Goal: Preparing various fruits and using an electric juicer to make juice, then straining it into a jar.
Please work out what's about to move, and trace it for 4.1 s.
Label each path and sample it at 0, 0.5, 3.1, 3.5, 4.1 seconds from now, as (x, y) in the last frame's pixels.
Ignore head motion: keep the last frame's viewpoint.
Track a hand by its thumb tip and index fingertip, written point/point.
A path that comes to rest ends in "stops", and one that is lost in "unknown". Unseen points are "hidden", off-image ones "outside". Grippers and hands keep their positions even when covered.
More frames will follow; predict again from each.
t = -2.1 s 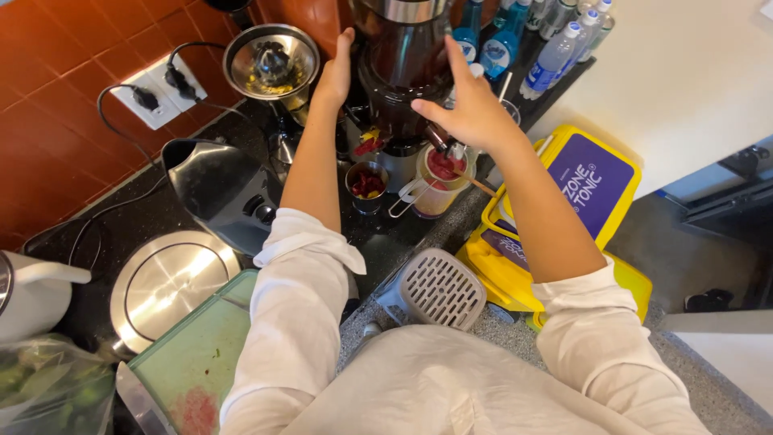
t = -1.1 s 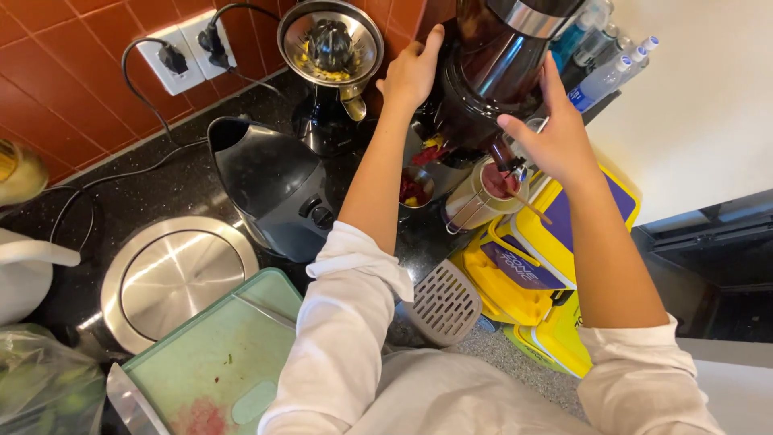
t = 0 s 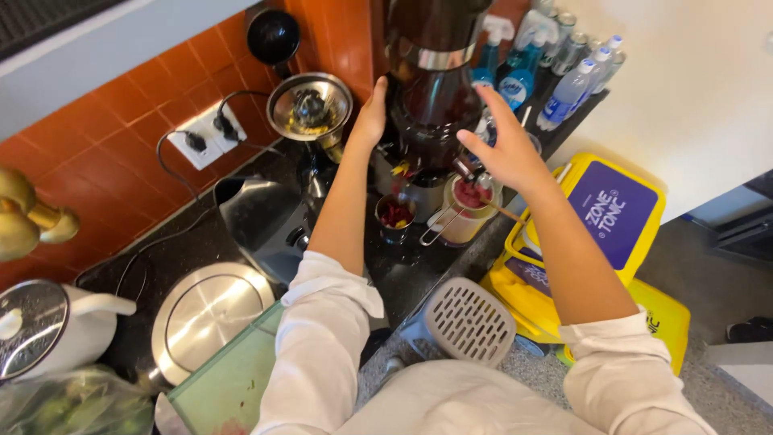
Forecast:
right hand: (461, 136)/(481, 86) (561, 121)/(574, 96) unknown

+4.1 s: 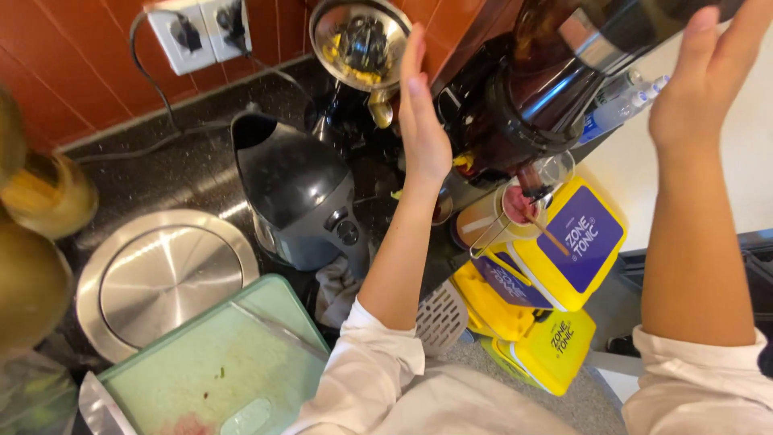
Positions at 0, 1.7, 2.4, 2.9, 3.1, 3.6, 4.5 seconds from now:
small wooden spoon: (542, 230) (542, 230) (551, 199) (560, 200) (554, 198) (563, 195) (574, 189)
small metal strainer with wire handle: (517, 208) (517, 208) (515, 203) (516, 202) (511, 203) (518, 200) (534, 190)
right hand: (700, 22)/outside (643, 154)/(640, 144) (591, 209)/(587, 203) (600, 200)/(596, 199) (588, 201)/(584, 200) (593, 198)/(590, 198) (600, 188)/(594, 190)

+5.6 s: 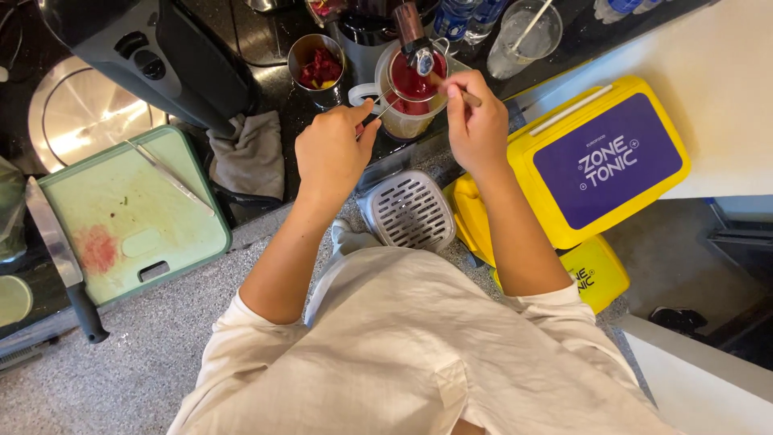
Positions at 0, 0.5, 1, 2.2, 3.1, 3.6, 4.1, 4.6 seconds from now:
small wooden spoon: (453, 88) (443, 94) (419, 112) stops
small metal strainer with wire handle: (413, 77) (407, 80) (387, 83) stops
left hand: (377, 124)/(371, 105) (375, 128)/(368, 107) (332, 74)/(299, 26) outside outside outside outside outside
right hand: (452, 88)/(447, 91) (444, 95)/(440, 94) (417, 113)/(448, 71) (381, 114)/(449, 72) stops

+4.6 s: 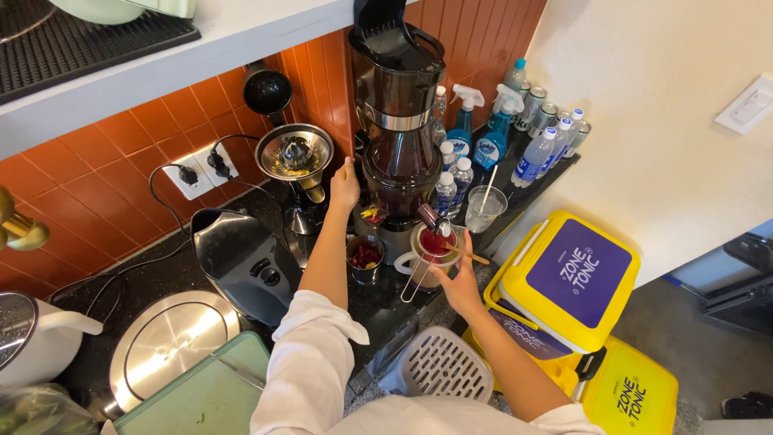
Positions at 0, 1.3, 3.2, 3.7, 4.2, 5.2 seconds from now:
small wooden spoon: (466, 253) (466, 253) (466, 253) (466, 253) (466, 253) (450, 244)
left hand: (348, 156)/(355, 161) (350, 157)/(357, 168) (352, 160)/(358, 171) (352, 160)/(358, 170) (353, 159)/(359, 171) (421, 279)/(404, 256)
right hand: (428, 267)/(466, 227) (428, 268)/(466, 229) (429, 270)/(467, 231) (429, 269)/(467, 230) (431, 270)/(468, 230) (452, 251)/(452, 241)

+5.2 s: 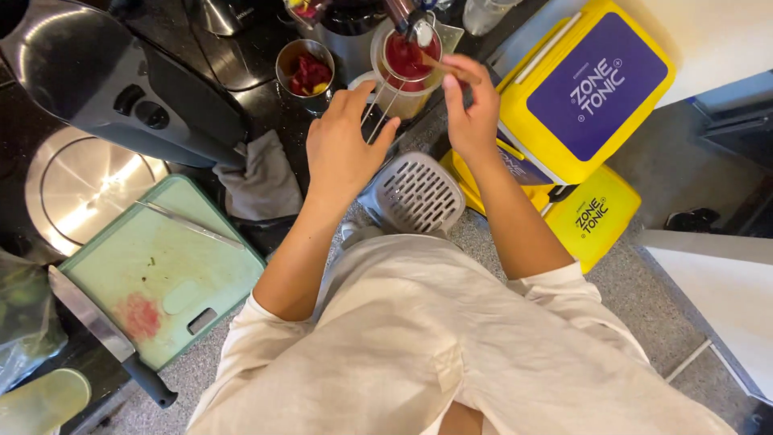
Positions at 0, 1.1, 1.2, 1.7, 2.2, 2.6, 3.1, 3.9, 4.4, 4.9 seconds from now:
small wooden spoon: (447, 68) (472, 64) (468, 66) (495, 62) stops
small metal strainer with wire handle: (408, 57) (420, 63) (419, 58) (439, 51) stops
large kitchen knife with black handle: (111, 336) (111, 336) (111, 336) (111, 336) (111, 336) (111, 336) (106, 370) (268, 302) (591, 156) hidden
left hand: (397, 123)/(373, 84) (387, 119)/(382, 92) (388, 118)/(382, 91) (377, 138)/(337, 90) (338, 230)/(321, 207) (295, 330)/(276, 316) (167, 391)/(119, 406) (294, 357)/(298, 332) (593, 268)/(589, 259) unknown
right hand: (448, 77)/(449, 60) (465, 59)/(460, 61) (462, 65)/(457, 60) (482, 116)/(488, 90) (377, 209)/(375, 205) (274, 275)/(267, 266) (215, 306)/(208, 293) (316, 360)/(292, 353) (642, 244)/(658, 210) unknown

